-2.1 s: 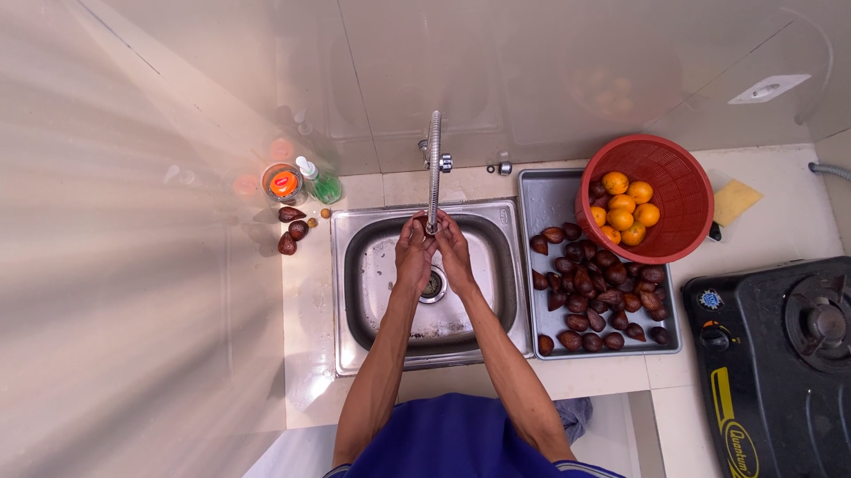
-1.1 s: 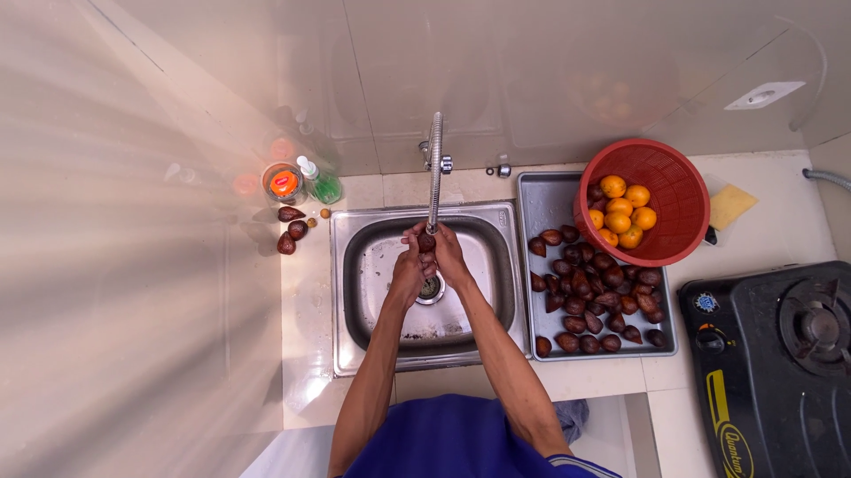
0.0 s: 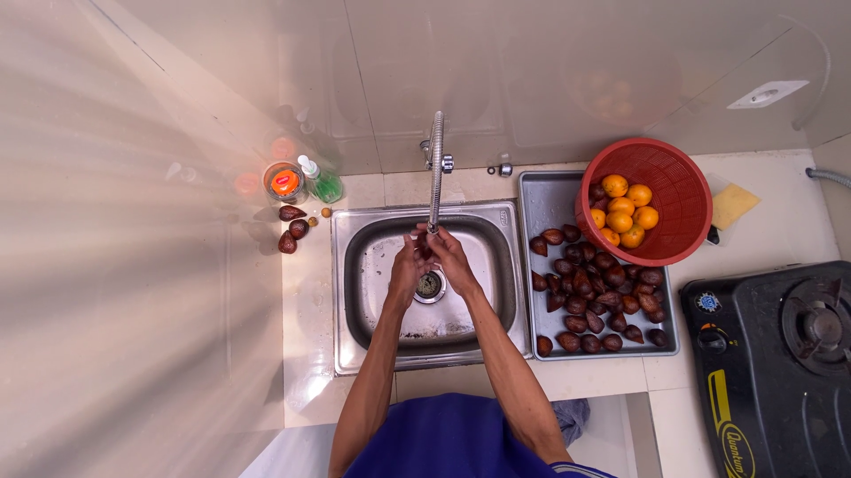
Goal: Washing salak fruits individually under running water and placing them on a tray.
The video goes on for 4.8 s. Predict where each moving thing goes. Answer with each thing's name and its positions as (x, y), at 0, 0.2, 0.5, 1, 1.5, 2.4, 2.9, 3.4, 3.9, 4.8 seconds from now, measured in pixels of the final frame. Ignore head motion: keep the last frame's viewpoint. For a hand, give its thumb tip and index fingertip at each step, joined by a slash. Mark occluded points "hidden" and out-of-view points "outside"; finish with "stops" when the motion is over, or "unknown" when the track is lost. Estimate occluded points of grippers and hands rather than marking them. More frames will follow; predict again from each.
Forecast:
reddish-brown salak fruit: (424, 246) (427, 247) (430, 243) (421, 248) (421, 248) (427, 243) (432, 242) (434, 243) (427, 242) (442, 226)
left hand: (404, 233)/(431, 240) (431, 237)/(437, 242) (447, 243)/(433, 231) (434, 252)/(423, 239) (431, 251)/(422, 238) (441, 244)/(431, 239) (444, 239)/(435, 232) (425, 237)/(442, 249) (421, 223)/(436, 229) (433, 213)/(447, 205)
right hand: (435, 232)/(419, 229) (432, 231)/(417, 227) (430, 233)/(415, 228) (424, 239)/(412, 234) (423, 238)/(413, 231) (427, 232)/(415, 226) (437, 226)/(426, 220) (448, 228)/(437, 222) (456, 230)/(446, 223) (468, 240)/(457, 239)

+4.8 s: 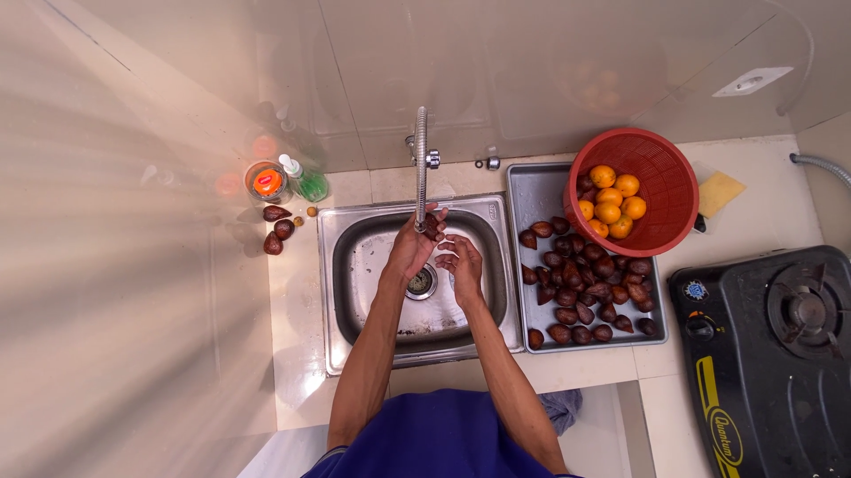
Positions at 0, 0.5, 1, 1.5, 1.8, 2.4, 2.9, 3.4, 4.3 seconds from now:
reddish-brown salak fruit: (431, 224) (425, 230) (422, 229) (429, 236) (418, 256) (420, 236) (415, 236) (427, 233) (354, 259)
left hand: (421, 212)/(435, 203) (421, 212)/(432, 216) (419, 209)/(425, 221) (427, 226)/(432, 225) (412, 242)/(420, 247) (432, 236)/(416, 221) (415, 216)/(415, 221) (425, 214)/(436, 218) (348, 250)/(354, 252)
right hand: (457, 238)/(446, 237) (460, 243)/(452, 241) (461, 244)/(451, 242) (462, 248)/(454, 247) (462, 250)/(454, 247) (464, 251)/(456, 249) (465, 253)/(458, 250) (466, 253)/(459, 250) (459, 256)/(452, 254)

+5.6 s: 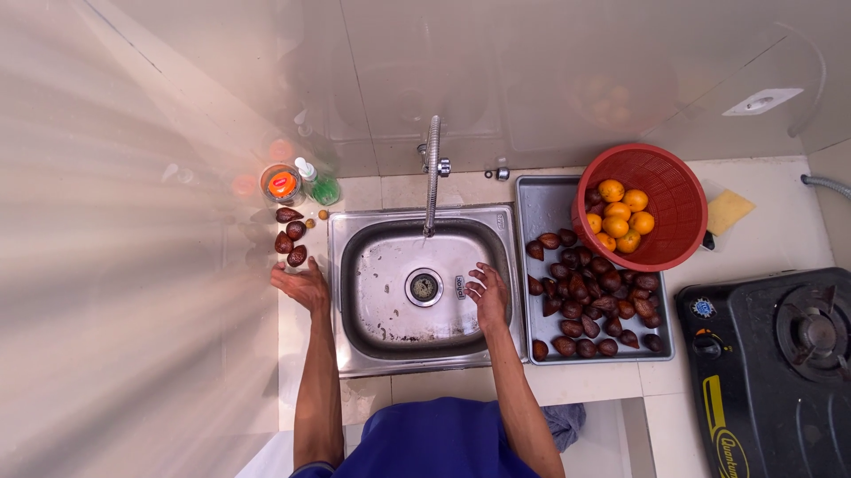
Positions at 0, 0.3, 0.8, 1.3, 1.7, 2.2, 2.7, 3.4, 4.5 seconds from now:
reddish-brown salak fruit: (296, 255) (296, 255) (296, 255) (296, 255) (296, 255) (296, 255) (296, 255) (297, 253) (475, 303)
left hand: (312, 259)/(285, 265) (326, 232)/(287, 214) (424, 326)/(435, 308) (405, 324)/(399, 305) (315, 284)/(305, 277) (363, 308)/(356, 303) (308, 283)/(294, 277) (302, 258)/(283, 258) (454, 301)/(477, 310)
right hand: (485, 267)/(478, 265) (507, 268)/(502, 264) (529, 277)/(523, 274) (567, 284)/(561, 276) (576, 292)/(569, 284) (519, 299)/(512, 291) (517, 292)/(512, 284) (519, 299)/(513, 291) (490, 295)/(476, 273)

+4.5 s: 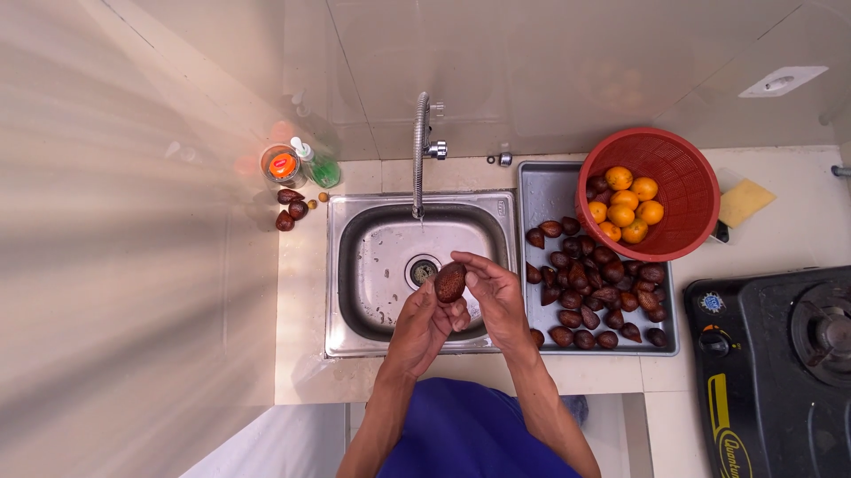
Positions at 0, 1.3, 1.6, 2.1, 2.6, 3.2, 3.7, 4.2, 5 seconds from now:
reddish-brown salak fruit: (449, 281) (467, 297) (458, 284) (372, 255) (284, 255) stops
dark brown salak fruit: (535, 238) (535, 238) (535, 238) (535, 238) (535, 238) (535, 238) (535, 236) (517, 227) (418, 225)
left hand: (430, 280)/(453, 290) (464, 316)/(457, 306) (450, 304)/(453, 292) (366, 263)/(382, 263) (272, 261)/(293, 265) (418, 273)/(419, 280) (447, 281)/(447, 287) (425, 283)/(430, 288) (403, 230)/(407, 224)
right hand: (468, 275)/(456, 253) (475, 299)/(473, 278) (477, 296)/(468, 261) (474, 282)/(471, 261) (550, 273)/(547, 261) (629, 218)/(633, 207) (543, 249)/(536, 227) (525, 221)/(517, 213) (405, 221)/(404, 206)

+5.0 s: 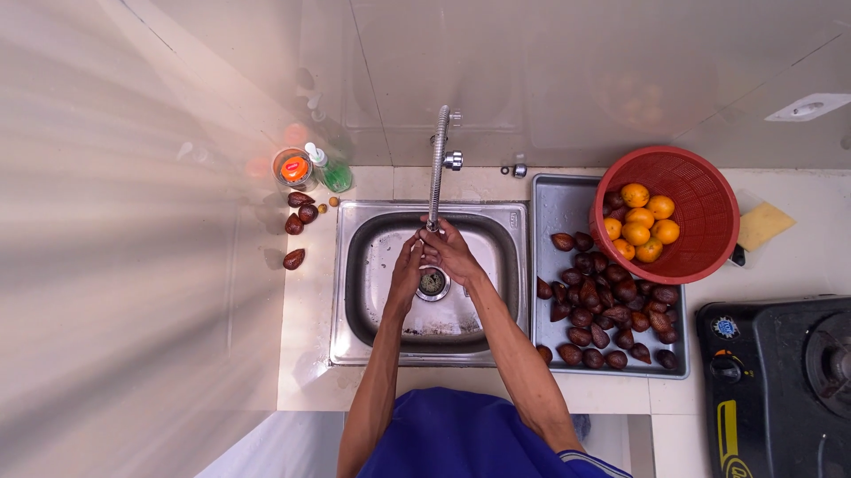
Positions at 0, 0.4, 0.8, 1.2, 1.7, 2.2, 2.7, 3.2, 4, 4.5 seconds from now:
left hand: (417, 241)/(419, 234) (412, 240)/(427, 241) (411, 247)/(423, 243) (417, 265)/(428, 263) (410, 260)/(415, 255) (430, 249)/(433, 255) (350, 184)/(299, 167) (411, 243)/(402, 228) (423, 245)/(422, 235) (425, 240)/(410, 225)
right hand: (420, 233)/(419, 217) (429, 221)/(420, 218) (436, 214)/(423, 227) (426, 218)/(420, 226) (422, 224)/(426, 221) (432, 219)/(429, 220) (431, 223)/(426, 224) (430, 222)/(421, 226) stops

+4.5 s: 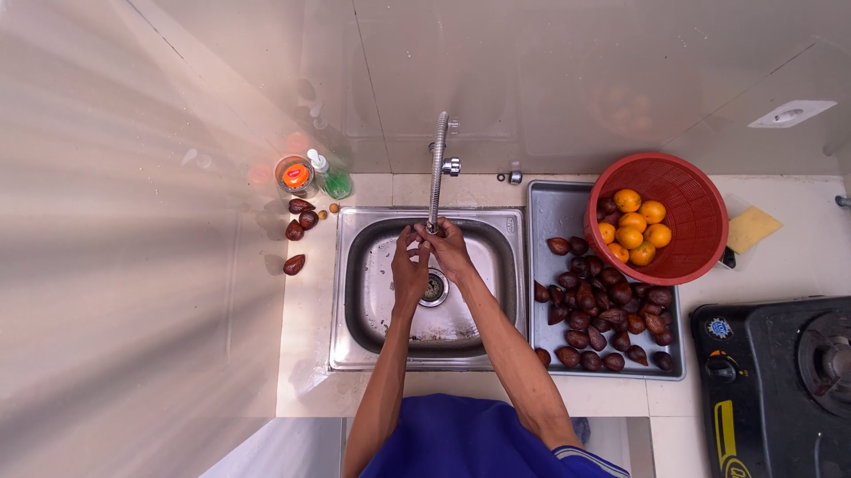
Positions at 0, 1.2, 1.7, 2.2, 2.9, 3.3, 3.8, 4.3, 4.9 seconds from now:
dark brown salak fruit: (431, 234) (431, 242) (425, 240) (451, 246) (638, 219) (626, 220) hidden hidden hidden
brown pointed salak fruit: (540, 292) (540, 292) (540, 292) (540, 292) (540, 292) (540, 292) (540, 292) (540, 292) (452, 243)
left hand: (425, 242)/(410, 228) (420, 243)/(420, 240) (412, 244)/(416, 243) (413, 252)/(417, 251) (432, 270)/(431, 272) (436, 270)/(434, 272) (436, 274)/(434, 275) (435, 278)/(433, 278) (419, 272)/(421, 273)
right hand: (428, 219)/(426, 222) (425, 223)/(420, 234) (425, 223)/(418, 229) (450, 233)/(451, 229) (631, 211)/(640, 213) (632, 218)/(640, 215) (619, 228)/(626, 220) (539, 301)/(539, 279) (454, 228)/(446, 227)

